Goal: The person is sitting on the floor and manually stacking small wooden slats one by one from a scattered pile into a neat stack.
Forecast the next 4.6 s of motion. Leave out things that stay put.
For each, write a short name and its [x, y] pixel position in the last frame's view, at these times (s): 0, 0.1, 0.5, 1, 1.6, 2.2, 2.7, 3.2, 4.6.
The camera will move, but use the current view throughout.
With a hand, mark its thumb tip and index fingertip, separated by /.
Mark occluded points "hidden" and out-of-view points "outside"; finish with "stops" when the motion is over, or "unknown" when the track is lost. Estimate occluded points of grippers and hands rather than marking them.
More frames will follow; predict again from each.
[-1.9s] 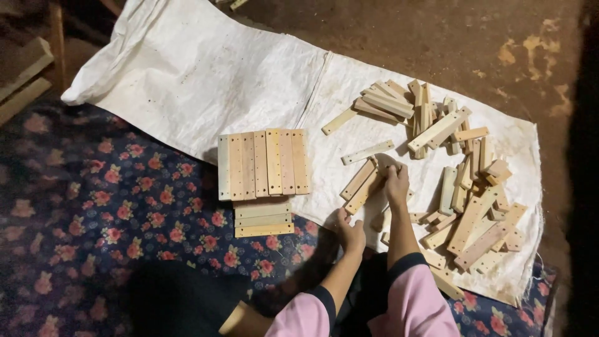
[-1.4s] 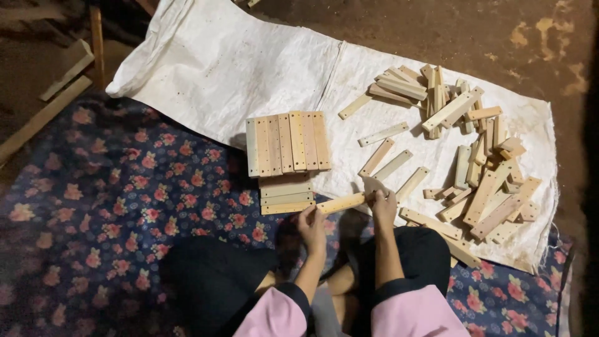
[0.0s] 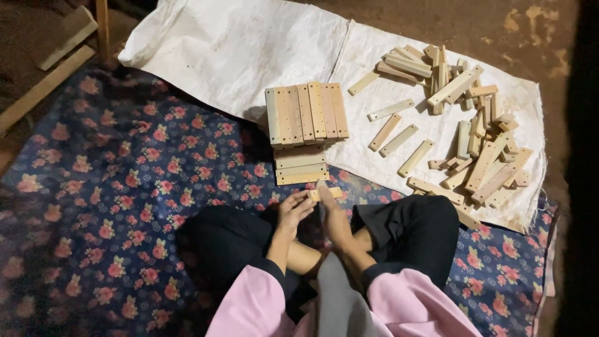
folded piece of sandpaper: [322, 189] [334, 189] [335, 193] [316, 195] [317, 194] [336, 190] [331, 190] [319, 194] [337, 189]
right hand: [326, 213]/[320, 189] [332, 207]/[331, 182] [321, 209]/[328, 176] [321, 217]/[315, 194] [321, 210]/[315, 188] [334, 202]/[332, 186] [328, 204]/[324, 184] [324, 216]/[315, 194] [336, 197]/[333, 183]

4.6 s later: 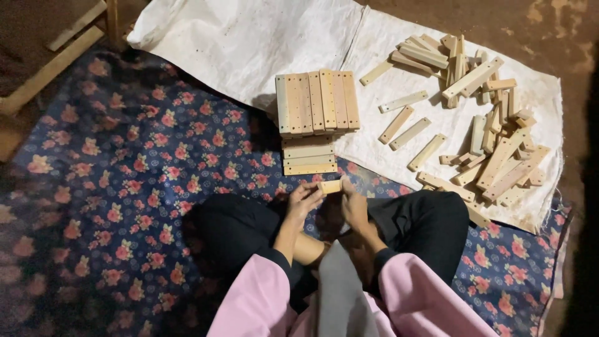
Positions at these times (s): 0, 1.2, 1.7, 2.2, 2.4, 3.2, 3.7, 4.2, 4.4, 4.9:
folded piece of sandpaper: [344, 183] [345, 181] [319, 184] [340, 181] [327, 183] [320, 186] [340, 184] [337, 183] [339, 183] [345, 180]
left hand: [321, 192]/[317, 184] [319, 188]/[314, 181] [318, 196]/[315, 187] [324, 196]/[319, 190] [321, 196]/[318, 190] [318, 198]/[316, 189] [315, 199]/[319, 197] [316, 207]/[311, 192] [325, 210]/[318, 189] [325, 203]/[318, 187]
right hand: [343, 192]/[340, 177] [344, 192]/[343, 176] [328, 203]/[318, 182] [343, 197]/[337, 173] [333, 203]/[325, 180] [326, 205]/[317, 183] [343, 198]/[342, 176] [335, 195]/[337, 178] [340, 193]/[340, 176] [346, 201]/[345, 177]

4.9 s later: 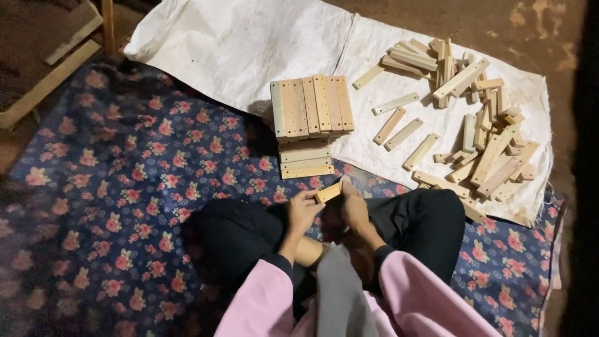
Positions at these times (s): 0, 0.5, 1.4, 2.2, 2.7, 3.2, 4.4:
folded piece of sandpaper: [344, 183] [324, 193] [344, 185] [345, 184] [337, 183] [323, 192] [329, 188]
right hand: [346, 204]/[345, 181] [328, 215]/[323, 190] [341, 200]/[340, 181] [345, 196]/[344, 180] [336, 196]/[333, 181] [328, 214]/[322, 189] [329, 207]/[326, 192]

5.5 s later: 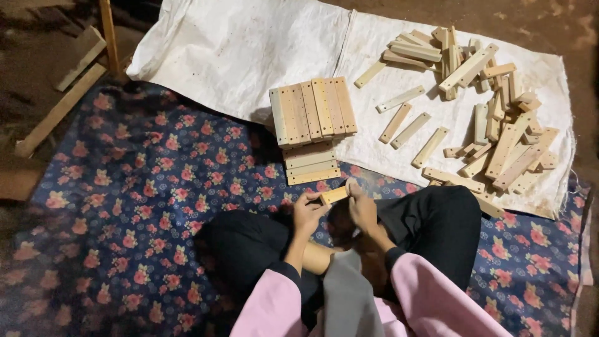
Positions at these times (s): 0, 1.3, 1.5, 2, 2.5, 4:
folded piece of sandpaper: [351, 186] [353, 185] [348, 186] [330, 197] [354, 184] [329, 191]
right hand: [353, 197]/[348, 189] [354, 197]/[351, 185] [355, 199]/[348, 180] [336, 214]/[332, 194] [356, 195]/[353, 179] [337, 208]/[332, 191]

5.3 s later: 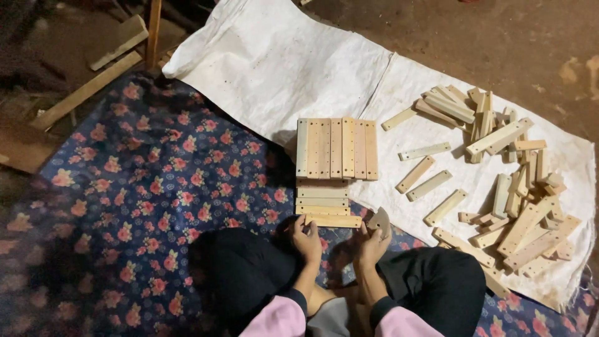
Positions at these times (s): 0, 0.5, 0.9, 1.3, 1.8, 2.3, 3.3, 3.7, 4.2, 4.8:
yellow wooden slat: [333, 221] [325, 202] [324, 199] [323, 199] [324, 205] [327, 206] stops
gray-green wooden slat: [429, 185] [429, 185] [429, 185] [429, 185] [429, 185] [429, 185] [429, 185] [425, 196] [375, 226] [340, 241]
folded piece of sandpaper: [379, 222] [371, 210] [370, 209] [368, 207] [374, 205] [370, 201] [445, 193] [442, 179] [397, 200] [356, 230]
left hand: [315, 224]/[306, 215] [312, 213]/[301, 204] [314, 214]/[298, 203] [314, 214]/[297, 202] [311, 213]/[297, 201] [314, 215]/[298, 201] [406, 219]/[394, 208] [406, 217]/[393, 208] [347, 222]/[340, 218] [329, 231]/[325, 224]
right hand: [384, 228]/[393, 225] [375, 216]/[386, 222] [373, 214]/[384, 220] [373, 212]/[383, 218] [378, 211]/[385, 216] [373, 204]/[378, 203] [449, 198]/[447, 198] [448, 182]/[447, 180] [402, 206]/[398, 209] [363, 237]/[365, 225]

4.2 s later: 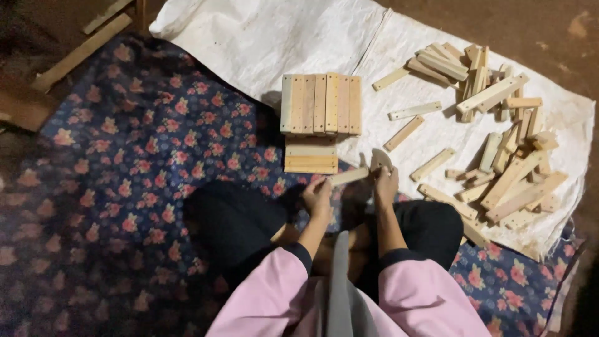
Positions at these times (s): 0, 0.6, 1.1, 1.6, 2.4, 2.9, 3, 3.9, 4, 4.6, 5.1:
gray-green wooden slat: [349, 176] [316, 191] [325, 188] [316, 190] [311, 191] [321, 193] [314, 193] [324, 194] [314, 191] [323, 190] [323, 190]
folded piece of sandpaper: [380, 160] [338, 187] [318, 186] [331, 188] [332, 188] [313, 194] [330, 193] [317, 193] [321, 191] stops
left hand: [330, 180]/[324, 177] [312, 189]/[309, 183] [312, 190]/[310, 183] [309, 192]/[308, 186] stops
right hand: [384, 166]/[381, 169] [343, 193]/[346, 183] [317, 202]/[317, 183] [328, 214]/[332, 183] [332, 199]/[332, 182] [317, 213]/[315, 187] [329, 206]/[330, 183] [319, 212]/[319, 187] [322, 211]/[323, 186] stops

